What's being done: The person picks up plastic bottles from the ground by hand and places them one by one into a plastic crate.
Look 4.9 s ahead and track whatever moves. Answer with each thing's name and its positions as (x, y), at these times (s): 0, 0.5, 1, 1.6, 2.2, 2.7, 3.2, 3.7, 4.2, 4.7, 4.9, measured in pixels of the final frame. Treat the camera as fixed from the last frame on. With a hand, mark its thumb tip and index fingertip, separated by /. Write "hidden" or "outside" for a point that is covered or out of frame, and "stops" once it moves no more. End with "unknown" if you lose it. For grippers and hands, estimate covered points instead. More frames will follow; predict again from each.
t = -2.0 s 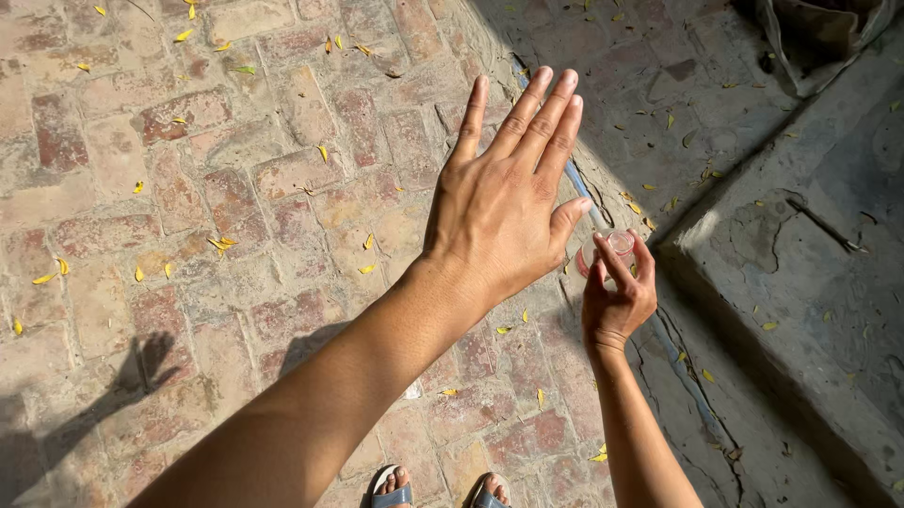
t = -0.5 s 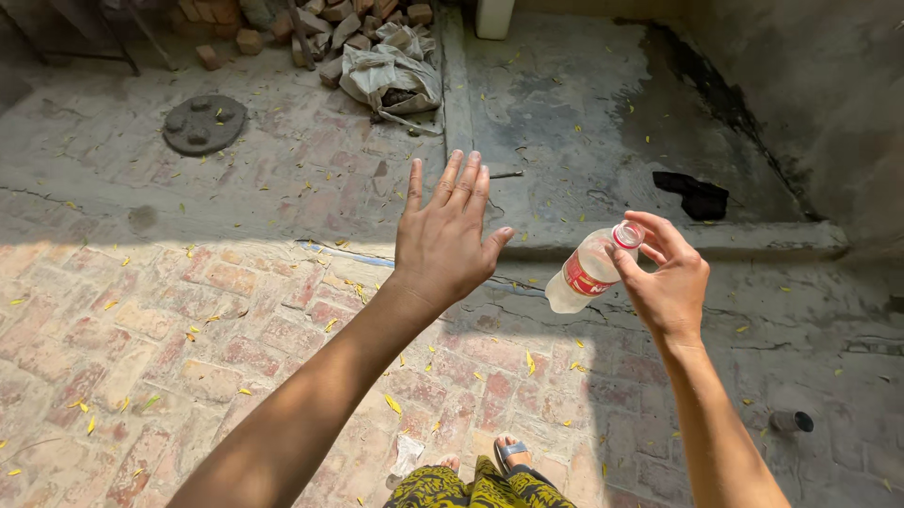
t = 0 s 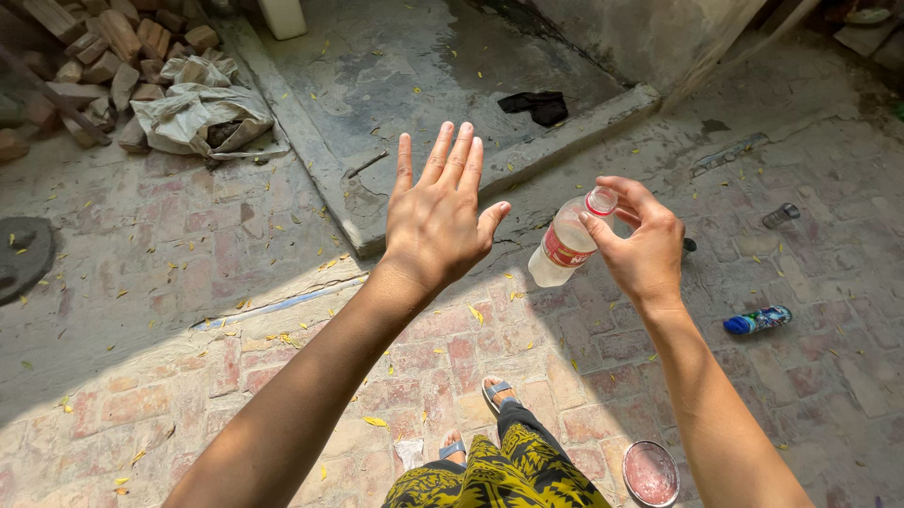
clear plastic bottle with red label: (568, 241) (707, 308) (814, 335) (839, 338) (877, 334) (888, 325) (895, 321) outside outside outside outside
left hand: (506, 204)/(474, 136) (691, 250)/(679, 169) (811, 279)/(804, 194) (854, 284)/(840, 200) (885, 274)/(868, 197) outside/(894, 192) outside outside outside outside outside
right hand: (583, 216)/(600, 180) (742, 291)/(773, 258) (852, 317)/(897, 290) (876, 319)/outside outside outside outside outside outside outside outside

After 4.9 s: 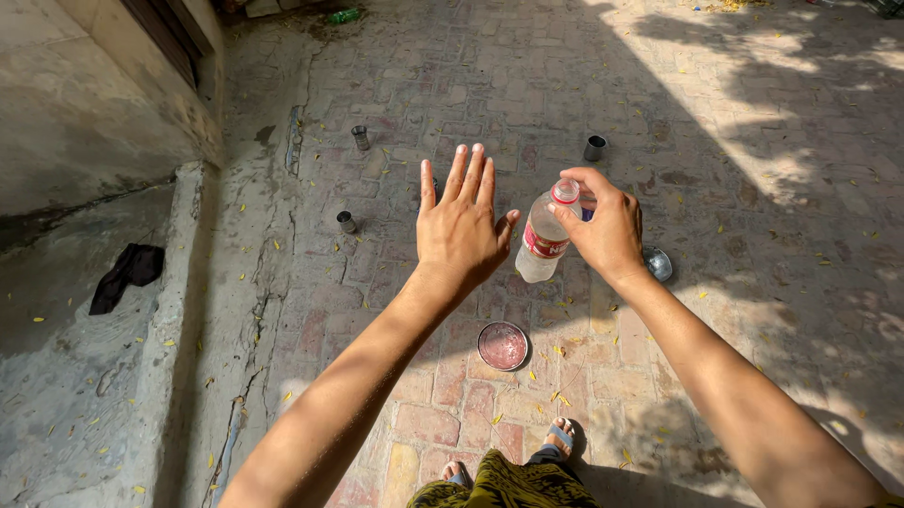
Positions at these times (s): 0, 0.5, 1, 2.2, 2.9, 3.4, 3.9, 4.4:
clear plastic bottle with red label: (545, 234) (692, 174) (768, 146) (887, 29) outside outside outside outside
left hand: (516, 211)/(483, 156) (669, 153)/(637, 104) (768, 111)/(741, 65) outside outside outside outside outside
right hand: (551, 207)/(562, 174) (704, 146)/(717, 118) (783, 121)/(803, 90) (901, 9)/outside outside outside outside outside

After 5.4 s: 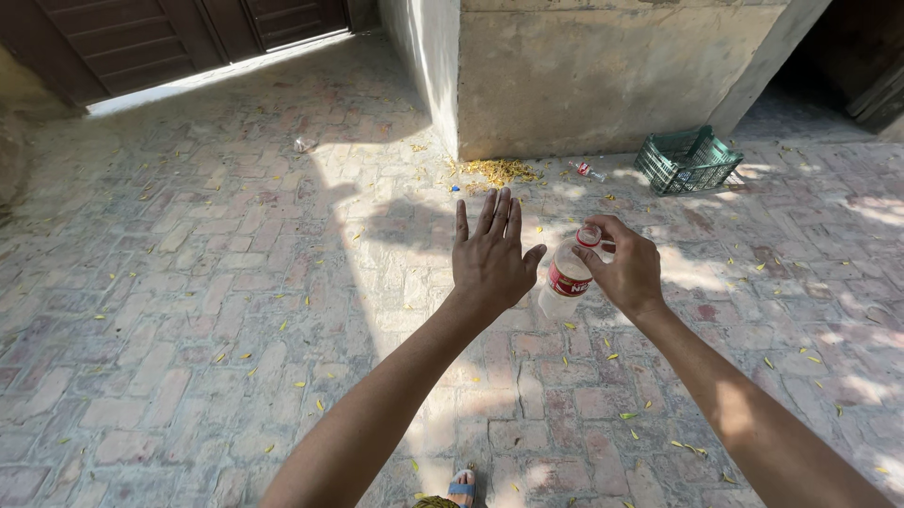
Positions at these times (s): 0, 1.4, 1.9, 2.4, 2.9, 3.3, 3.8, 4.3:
clear plastic bottle with red label: (568, 277) (747, 111) (755, 63) (788, 53) (843, 28) (836, 23) (801, 13) (768, 34)
left hand: (541, 246)/(513, 198) (742, 92)/(715, 69) (749, 45)/(730, 23) (785, 36)/(766, 17) (834, 12)/outside (839, 1)/outside outside (778, 3)/outside
right hand: (573, 250)/(588, 221) (746, 99)/(756, 84) (757, 52)/(768, 39) (790, 45)/(801, 32) (844, 20)/(851, 8) (836, 14)/(841, 4) (800, 6)/outside (766, 29)/(768, 22)

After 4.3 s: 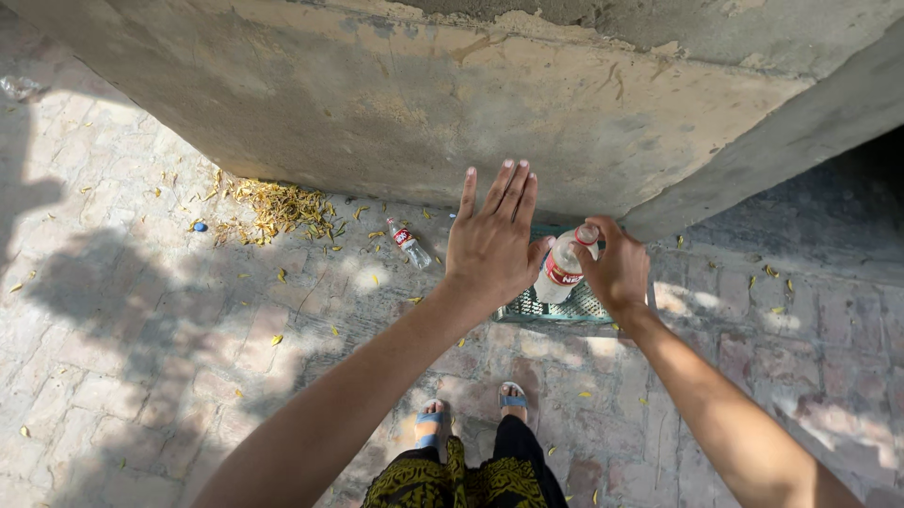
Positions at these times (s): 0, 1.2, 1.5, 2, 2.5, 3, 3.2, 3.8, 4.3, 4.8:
clear plastic bottle with red label: (564, 265) (539, 279) (548, 291) (541, 299) (517, 279) (517, 279) (517, 279) (517, 279) (517, 279) hidden
left hand: (550, 240)/(526, 176) (519, 239)/(502, 206) (511, 249)/(495, 217) (502, 257)/(487, 229) (507, 255)/(489, 228) (485, 248)/(459, 220) (468, 232)/(433, 202) (294, 229)/(206, 206) (26, 433)/outside outside
right hand: (572, 245)/(590, 222) (551, 278)/(557, 266) (555, 288)/(557, 276) (547, 295)/(547, 284) (533, 273)/(539, 256) (507, 244)/(513, 213) (498, 232)/(498, 194) (327, 203)/(299, 128) (103, 370)/(38, 290) outside

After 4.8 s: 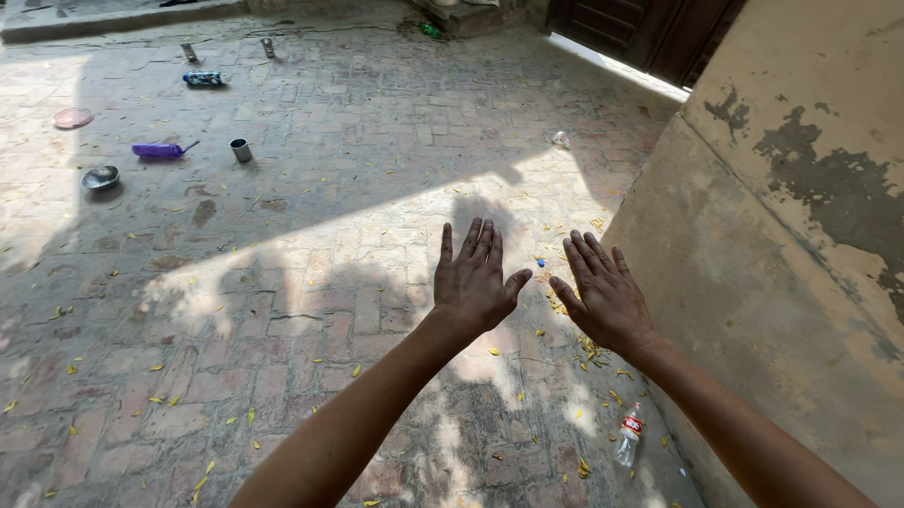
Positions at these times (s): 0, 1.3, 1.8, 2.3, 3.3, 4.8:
left hand: (527, 271)/(496, 228) (382, 162)/(339, 147) (304, 113)/(262, 100) (208, 78)/(166, 63) outside outside
right hand: (552, 283)/(568, 240) (397, 153)/(389, 123) (322, 108)/(316, 80) (226, 72)/(222, 47) outside outside

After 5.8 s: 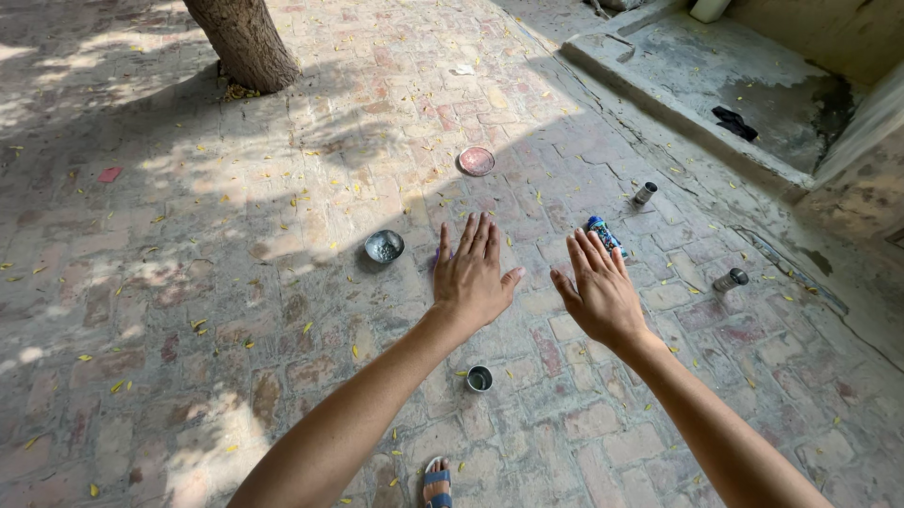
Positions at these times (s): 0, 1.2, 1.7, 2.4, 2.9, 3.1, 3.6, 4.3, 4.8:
purple plastic bottle with strap: (436, 262) (436, 262) (436, 262) (439, 254) (441, 249) (441, 246) (446, 263) (456, 210) (466, 160)
left hand: (519, 269)/(491, 221) (618, 121)/(585, 100) (535, 123)/(507, 109) (444, 142)/(422, 130) (439, 206)/(419, 200) (435, 216)/(415, 210) (427, 228)/(408, 224) (438, 200)/(414, 192) (438, 129)/(408, 129)
right hand: (554, 273)/(574, 233) (632, 125)/(630, 101) (545, 133)/(537, 114) (447, 163)/(438, 150) (438, 228)/(427, 217) (437, 254)/(424, 242) (436, 277)/(425, 271) (434, 237)/(431, 228) (461, 155)/(464, 126)

